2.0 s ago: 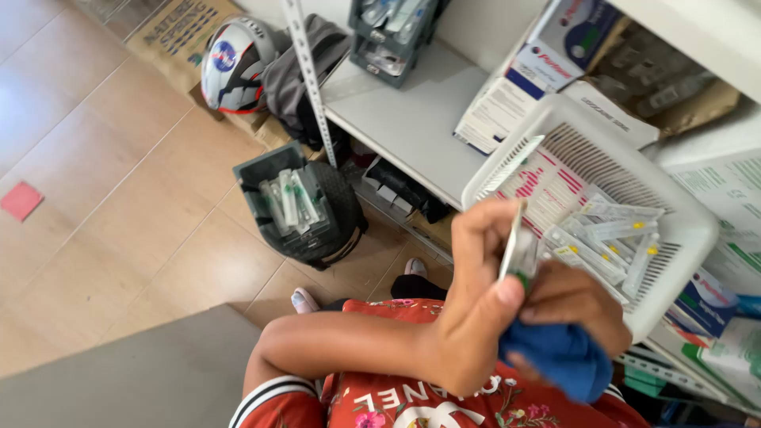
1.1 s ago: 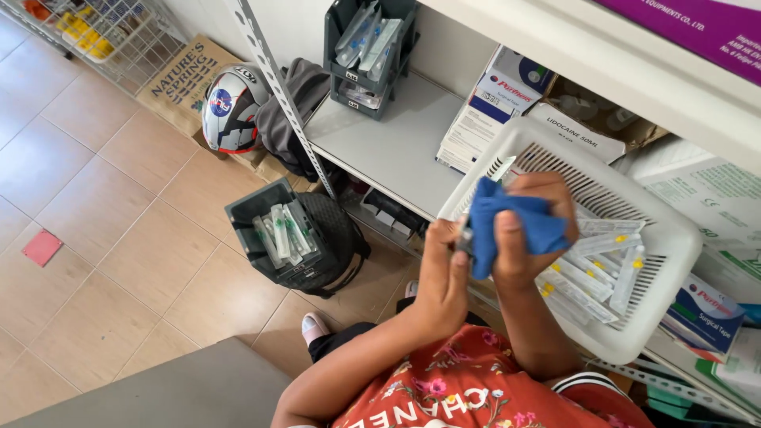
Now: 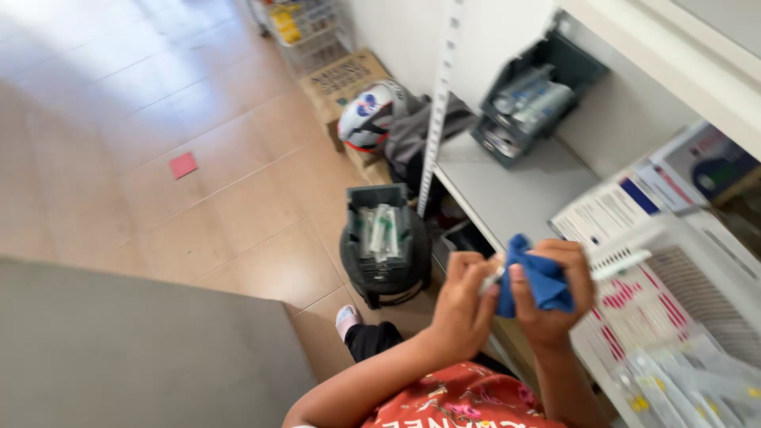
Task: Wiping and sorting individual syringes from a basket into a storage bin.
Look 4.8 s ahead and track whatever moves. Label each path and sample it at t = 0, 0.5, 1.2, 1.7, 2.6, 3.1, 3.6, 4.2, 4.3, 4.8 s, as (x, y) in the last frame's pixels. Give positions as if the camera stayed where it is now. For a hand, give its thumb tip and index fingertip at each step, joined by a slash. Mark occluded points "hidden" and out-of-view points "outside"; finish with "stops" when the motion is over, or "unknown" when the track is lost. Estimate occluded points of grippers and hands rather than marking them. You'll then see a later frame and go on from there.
blue cloth: (535, 281) (461, 251) (395, 303) (385, 335) (368, 352) (370, 319) (371, 293) (385, 295) (396, 309) (463, 346)
packaged syringe with green hub: (493, 276) (425, 259) (350, 272) (342, 280) (334, 273) (334, 271) (335, 286) (353, 235) (358, 223) hidden
left hand: (491, 288)/(495, 268) (420, 271)/(425, 251) (332, 272)/(338, 263) (319, 256)/(320, 236) (306, 249)/(317, 231) (310, 266)/(323, 249) (318, 266)/(330, 255) (359, 236)/(354, 223) (367, 221)/(367, 220) (387, 219)/(368, 203)
right hand: (518, 264)/(536, 257) (445, 245)/(455, 234) (375, 292)/(383, 271) (366, 334)/(367, 315) (354, 352)/(356, 333) (349, 323)/(355, 306) (352, 295)/(359, 279) (369, 279)/(378, 275) (378, 301)/(390, 291) (457, 329)/(465, 332)

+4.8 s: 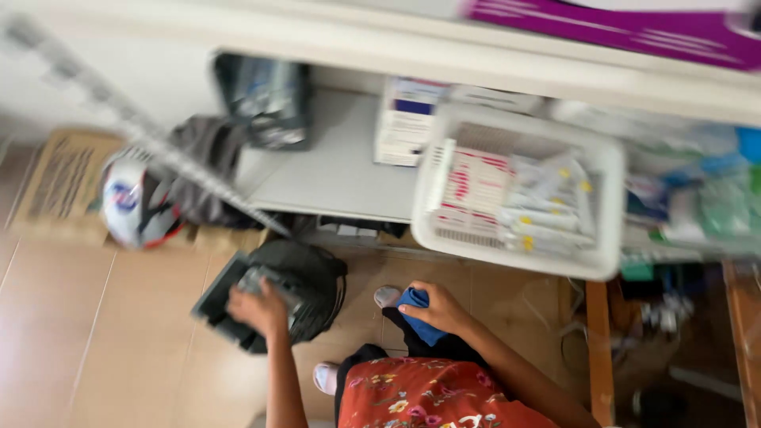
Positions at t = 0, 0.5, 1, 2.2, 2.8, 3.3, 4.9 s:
blue cloth: (417, 314) (514, 344) (593, 347) (542, 246) (558, 255) (586, 206) hidden
packaged syringe with green hub: (441, 174) (441, 174) (441, 174) (441, 174) (441, 174) (441, 174) (383, 245)
packaged syringe with yellow hub: hidden (582, 159) (580, 196) (489, 290) (506, 288) (529, 219) hidden
left hand: (265, 279)/(233, 285) (563, 203)/(573, 193) (566, 224)/(570, 188) (501, 376)/(489, 266) (519, 380)/(506, 275) (490, 266)/(477, 217) (370, 220)/(396, 207)
right hand: (403, 309)/(409, 301) (507, 327)/(509, 323) (585, 342)/(560, 316) (505, 227)/(447, 225) (536, 231)/(469, 226) (565, 189)/(536, 186) unknown

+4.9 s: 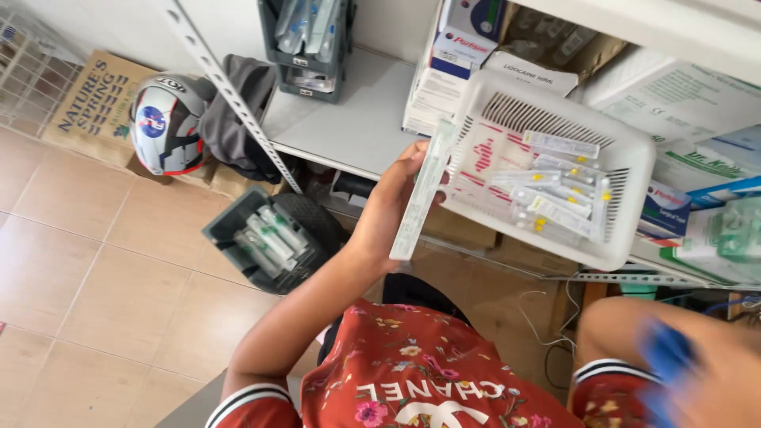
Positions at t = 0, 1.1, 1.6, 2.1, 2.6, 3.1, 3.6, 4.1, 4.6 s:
blue cloth: hidden (281, 314) (301, 330) (315, 327) (297, 351) outside outside outside (269, 375)
packaged syringe with green hub: (423, 190) (302, 252) (307, 265) (327, 281) (293, 285) (288, 323) (297, 341) (308, 316) (275, 285)
left hand: (418, 160)/(444, 156) (252, 275)/(264, 249) (265, 283)/(274, 242) (297, 299)/(296, 258) (255, 298)/(283, 258) (188, 332)/(269, 342) (190, 346)/(276, 367) (245, 373)/(298, 344) (189, 379)/(222, 276)

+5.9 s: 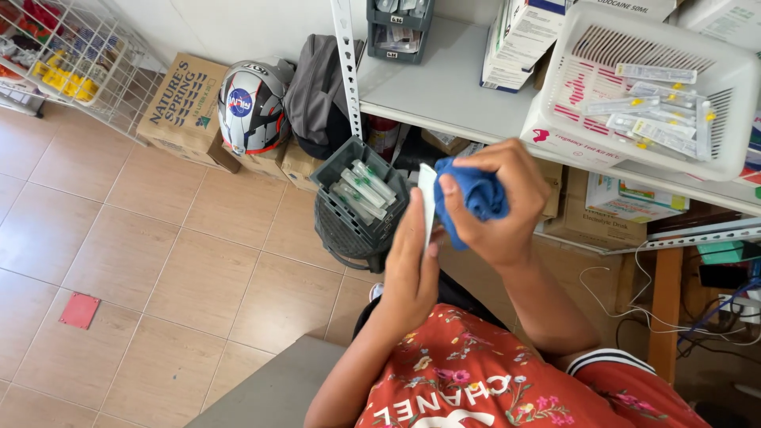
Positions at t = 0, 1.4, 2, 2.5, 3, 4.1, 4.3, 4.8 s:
blue cloth: (473, 197) (469, 180) (442, 207) (414, 257) (384, 230) (682, 248) (712, 226) outside
packaged syringe with green hub: (426, 204) (437, 220) (419, 205) (376, 207) (368, 187) hidden hidden hidden
packaged syringe with yellow hub: hidden hidden hidden hidden hidden (666, 130) (662, 108) (669, 139)
left hand: (427, 243)/(410, 193) (424, 233)/(430, 205) (422, 215)/(422, 197) (372, 211)/(366, 200) (345, 237)/(347, 228) (631, 127)/(643, 112) (625, 124)/(626, 106) (656, 105)/(673, 102)
right hand: (445, 178)/(462, 167) (443, 172)/(460, 162) (426, 199)/(436, 192) (397, 230)/(396, 233) (363, 209)/(367, 218) (718, 222)/(679, 214) (752, 199)/(713, 192) outside

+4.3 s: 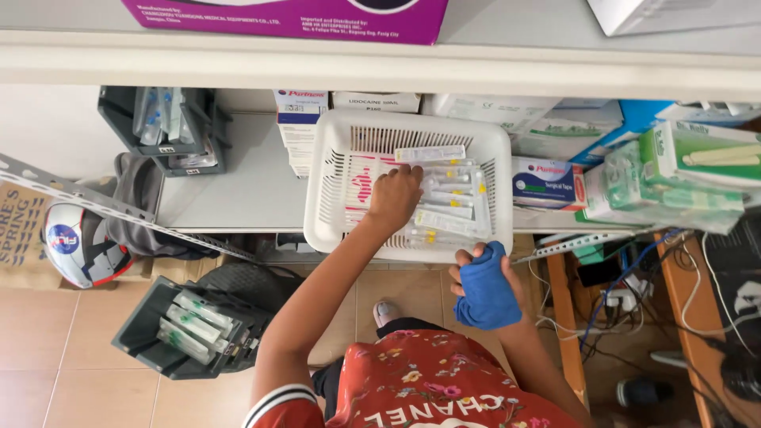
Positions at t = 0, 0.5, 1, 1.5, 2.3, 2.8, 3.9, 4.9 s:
blue cloth: (487, 290) (461, 297) (422, 346) (428, 290) (483, 224) (474, 256) (260, 301) (278, 303)
packaged syringe with yellow hub: (442, 175) (387, 251) (379, 269) (388, 255) (419, 201) hidden hidden hidden
dark gray stacked bins of green syringes: (188, 329) (188, 329) (188, 329) (188, 329) (188, 329) (188, 329) (197, 329) (221, 327)
left hand: (419, 193)/(414, 178) (368, 222)/(386, 213) (364, 252)/(380, 238) (378, 266)/(380, 250) (409, 205)/(402, 191) (387, 182)/(361, 151) (172, 346)/(188, 340) (213, 349)/(226, 341)
right hand: (510, 259)/(482, 257) (455, 292)/(447, 260) (390, 351)/(400, 323) (408, 284)/(412, 262) (480, 213)/(482, 197) (470, 239)/(471, 223) (233, 295)/(238, 292) (244, 302)/(251, 315)

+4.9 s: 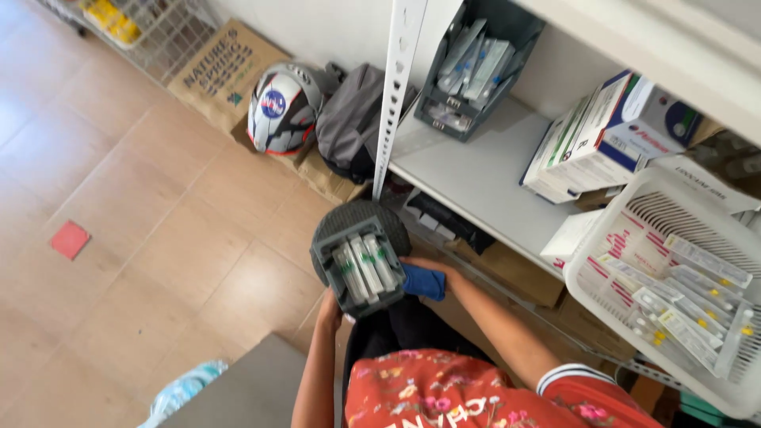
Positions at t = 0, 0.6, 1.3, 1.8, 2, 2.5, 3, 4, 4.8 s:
blue cloth: (423, 282) (419, 270) (427, 274) (442, 282) (440, 284) (440, 282) (435, 280) (431, 282) (417, 279)
dark gray stacked bins of green syringes: (361, 267) (355, 253) (364, 253) (370, 261) (367, 267) (366, 267) (359, 268) (358, 269) (363, 247)
left hand: (339, 278)/(346, 276) (331, 268)/(335, 268) (343, 266)/(348, 262) (343, 270)/(351, 263) (346, 274)/(349, 264) (344, 274)/(343, 267) (362, 297)/(341, 288) (371, 301)/(333, 292) (338, 248)/(324, 233)
right hand: (398, 262)/(391, 274) (402, 244)/(389, 255) (412, 244)/(401, 253) (421, 266)/(420, 272) (419, 268)/(420, 274) (418, 267)/(421, 268) (412, 264)/(416, 270) (408, 259)/(409, 264) (403, 255)/(401, 263)

